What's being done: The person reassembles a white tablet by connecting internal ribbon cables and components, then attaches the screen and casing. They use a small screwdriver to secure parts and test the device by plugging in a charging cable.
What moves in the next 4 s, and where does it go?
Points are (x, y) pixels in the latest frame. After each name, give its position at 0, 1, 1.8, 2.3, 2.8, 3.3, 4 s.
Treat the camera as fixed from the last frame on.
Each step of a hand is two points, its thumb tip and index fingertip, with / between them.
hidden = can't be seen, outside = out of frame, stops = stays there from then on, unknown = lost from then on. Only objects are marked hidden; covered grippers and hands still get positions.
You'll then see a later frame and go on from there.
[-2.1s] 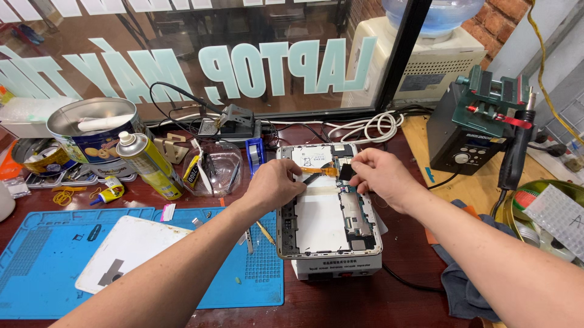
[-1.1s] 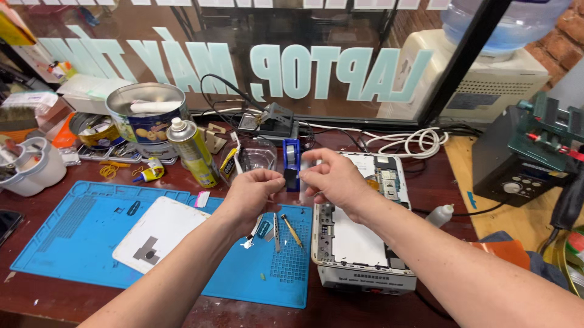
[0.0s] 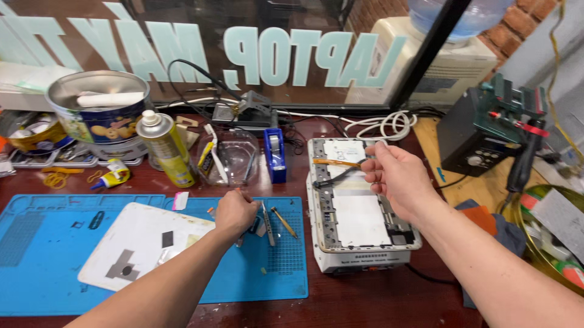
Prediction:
metal tweezers: (381, 157) (376, 147) (406, 185) (415, 188) (412, 190) (417, 194) (397, 197)
orange ribbon cable: (338, 163) hidden (356, 164) (306, 133) (304, 138) (348, 163) (344, 163)
left hand: (257, 203)/(248, 207) (367, 137)/(360, 141) (353, 183)/(345, 172) (356, 187)/(329, 146) (355, 186)/(330, 148) (344, 180)/(329, 165) (321, 172)/(317, 174)
right hand: (378, 145)/(367, 154) (379, 153)/(366, 159) (402, 194)/(403, 191) (398, 184)/(397, 183) (401, 182)/(392, 181) (401, 184)/(392, 177) (376, 179)/(378, 191)

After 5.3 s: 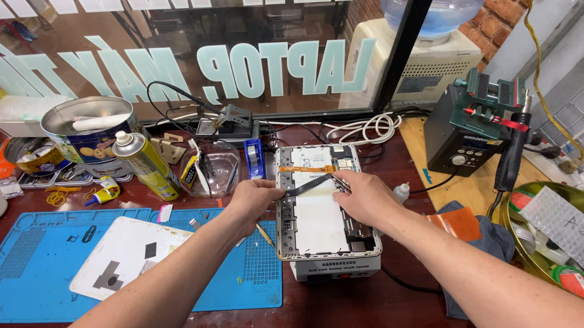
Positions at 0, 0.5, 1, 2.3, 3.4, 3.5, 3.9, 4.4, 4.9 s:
metal tweezers: (341, 184) (342, 183) (339, 173) (291, 141) stops
left hand: (282, 189)/(281, 188) (283, 190)/(283, 188) (281, 185)/(284, 189) (285, 155)/(288, 145) (297, 150)/(284, 142) stops
right hand: (337, 197)/(338, 176) (336, 198)/(337, 175) (331, 179)/(335, 169) (295, 141)/(294, 138) (293, 141)/(295, 145) (294, 140)/(296, 144) (293, 140)/(296, 144) (294, 141)/(293, 143) (297, 142)/(296, 141)

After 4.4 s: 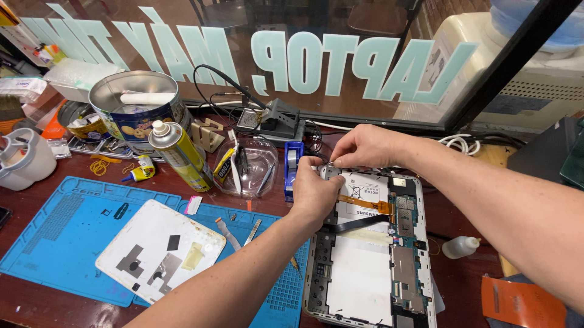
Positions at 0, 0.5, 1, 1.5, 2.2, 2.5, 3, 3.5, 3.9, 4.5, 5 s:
metal tweezers: (331, 163) (334, 163) (333, 162) (344, 165) (343, 169) (343, 169) (343, 177) (372, 192) (398, 206) (391, 209) (395, 210)
orange ribbon cable: (361, 203) (361, 203) (361, 203) (361, 203) (361, 203) (361, 203) (361, 203) (361, 203) (361, 203) (349, 197) (349, 202)
left hand: (343, 179)/(322, 164) (342, 180)/(322, 164) (342, 179)/(324, 166) (339, 179)/(326, 164) (337, 182)/(325, 162) (338, 182)/(325, 163) (337, 181)/(325, 162) (327, 173)/(326, 160) (304, 200)/(310, 195) (311, 206)/(314, 201) (333, 244)/(319, 218)
right hand: (338, 165)/(337, 166) (342, 166)/(340, 164) (336, 163)/(340, 171) (355, 167)/(350, 165) (351, 173)/(350, 170) (351, 172)/(352, 171) (345, 177)/(353, 172) (348, 171)/(352, 171) (382, 223)/(381, 194) (374, 220)/(380, 203) (377, 223)/(383, 208)

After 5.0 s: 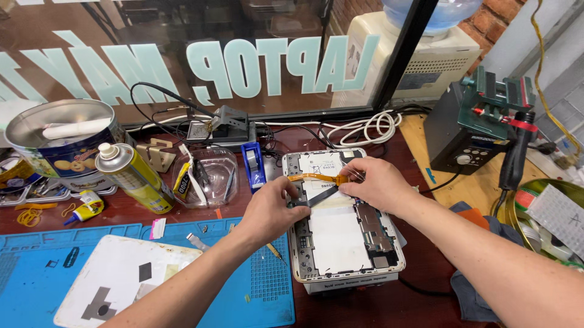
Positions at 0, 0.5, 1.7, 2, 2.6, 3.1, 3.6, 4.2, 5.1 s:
metal tweezers: (354, 176) (368, 167) (346, 153) (347, 152) (348, 150) (374, 173) (374, 174) (409, 190) (390, 186)
orange ribbon cable: (317, 177) (318, 180) (366, 200) stops
left hand: (312, 215)/(294, 198) (302, 195)/(287, 176) (349, 216)/(344, 183) (348, 217)/(344, 186) (349, 217)/(341, 184) (348, 217)/(340, 184) (348, 217)/(340, 184) (330, 190)/(333, 182) (338, 211)/(302, 160)
right hand: (342, 190)/(344, 177) (362, 170)/(359, 170) (357, 170)/(357, 165) (347, 173)/(350, 161) (349, 159)/(350, 160) (359, 153)/(354, 158) (357, 153)/(350, 158) (392, 176)/(389, 178) (385, 200)/(388, 194)

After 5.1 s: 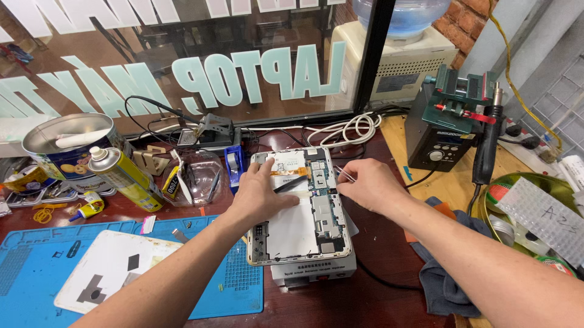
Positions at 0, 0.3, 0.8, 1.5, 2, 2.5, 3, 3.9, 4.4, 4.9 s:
metal tweezers: (346, 175) (337, 179) (342, 179) (349, 180) (343, 180) (346, 188) (344, 191) (294, 188) (304, 180) (375, 180)
tiny round metal component: hidden hidden hidden (326, 190) (324, 182) (317, 163) (310, 170) (176, 237) (145, 253) (143, 251)
left hand: (296, 198)/(265, 153) (300, 203)/(273, 167) (296, 204)/(268, 166) (274, 191)/(267, 177) (267, 179)/(243, 156) (319, 172)/(326, 177) (318, 172)/(320, 178) (216, 214)/(217, 216) (147, 261)/(143, 268) (181, 201)/(184, 208)
right hand: (340, 187)/(345, 183) (335, 190)/(339, 188) (331, 193)/(337, 187) (338, 198)/(340, 194) (335, 190)/(335, 184) (341, 165)/(336, 168) (338, 169)/(327, 163) (274, 172)/(268, 172) (294, 157)/(287, 163) (357, 169)/(352, 165)

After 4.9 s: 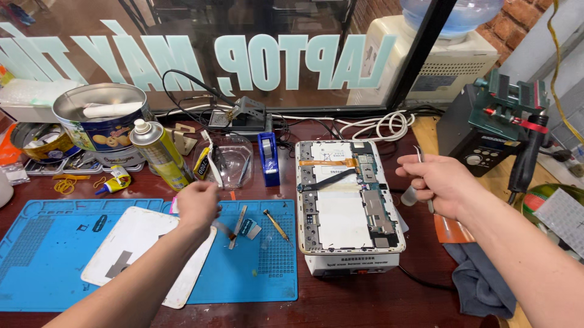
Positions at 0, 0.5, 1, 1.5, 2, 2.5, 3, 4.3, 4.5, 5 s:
metal tweezers: (424, 178) (398, 180) (379, 185) (373, 185) (389, 175) (389, 189) (398, 175) (391, 190) stops
left hand: (218, 183)/(219, 190) (354, 204)/(347, 177) (354, 207)/(344, 177) stops
right hand: (406, 165)/(399, 162) (388, 195)/(381, 179) (382, 197)/(365, 175) (382, 198)/(358, 180) (386, 196)/(376, 182) (383, 199)/(375, 187) (391, 187)/(388, 183) (386, 193)/(390, 194) stops

